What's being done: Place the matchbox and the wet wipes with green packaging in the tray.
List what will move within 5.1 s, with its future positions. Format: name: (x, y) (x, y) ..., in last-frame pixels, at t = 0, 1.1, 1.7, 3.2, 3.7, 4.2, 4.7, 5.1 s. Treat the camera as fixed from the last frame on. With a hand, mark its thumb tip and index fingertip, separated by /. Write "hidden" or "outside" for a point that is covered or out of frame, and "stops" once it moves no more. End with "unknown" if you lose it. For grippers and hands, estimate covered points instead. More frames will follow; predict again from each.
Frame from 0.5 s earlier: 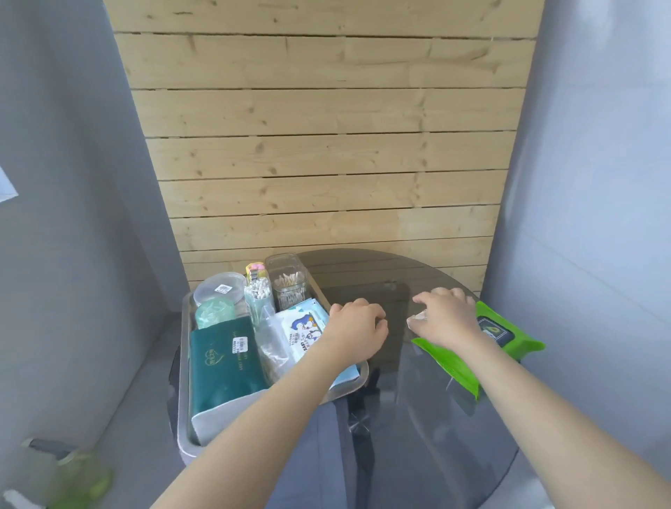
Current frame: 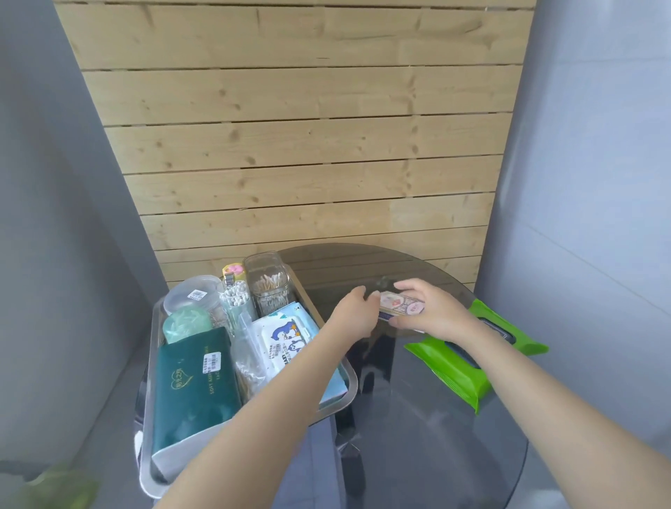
small printed matchbox: (398, 306) (291, 273) (281, 281) (281, 281) (281, 281) (281, 281) (277, 280) (313, 274)
green wet wipes pack: (477, 349) (477, 349) (477, 349) (394, 320) (305, 319) (287, 352) (279, 353) (312, 342)
metal tray with toiletries: (243, 367) (243, 367) (243, 367) (243, 367) (243, 367) (243, 367) (246, 369) (280, 354)
left hand: (375, 291)/(365, 287) (282, 273)/(286, 257) (279, 277)/(277, 263) (385, 290)/(321, 265) (302, 324)/(268, 326) (259, 331)/(256, 356) (217, 359)/(166, 334) (254, 344)/(211, 314)
right hand: (388, 322)/(392, 285) (289, 261)/(294, 258) (292, 269)/(289, 272) (399, 308)/(406, 284) (302, 303)/(304, 296) (291, 320)/(289, 320) (290, 326)/(286, 338) (320, 321)/(318, 328)

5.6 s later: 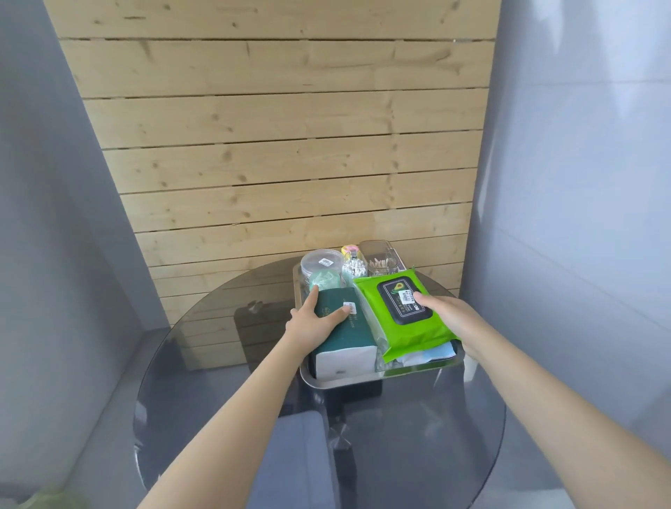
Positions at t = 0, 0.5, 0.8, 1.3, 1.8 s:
small printed matchbox: (397, 259) (425, 252) (426, 251) (429, 252) (432, 251)
green wet wipes pack: (404, 313) (437, 299) (440, 299) (443, 298) (447, 295)
metal tray with toiletries: (372, 319) (403, 307) (406, 307) stops
left hand: (354, 302)/(316, 284) (387, 294)/(349, 274) (389, 295)/(351, 274) (392, 294)/(354, 273) (396, 293)/(357, 272)
right hand: (413, 293)/(411, 302) (446, 284)/(442, 295) (449, 282)/(446, 294) (452, 280)/(450, 294) (458, 278)/(454, 294)

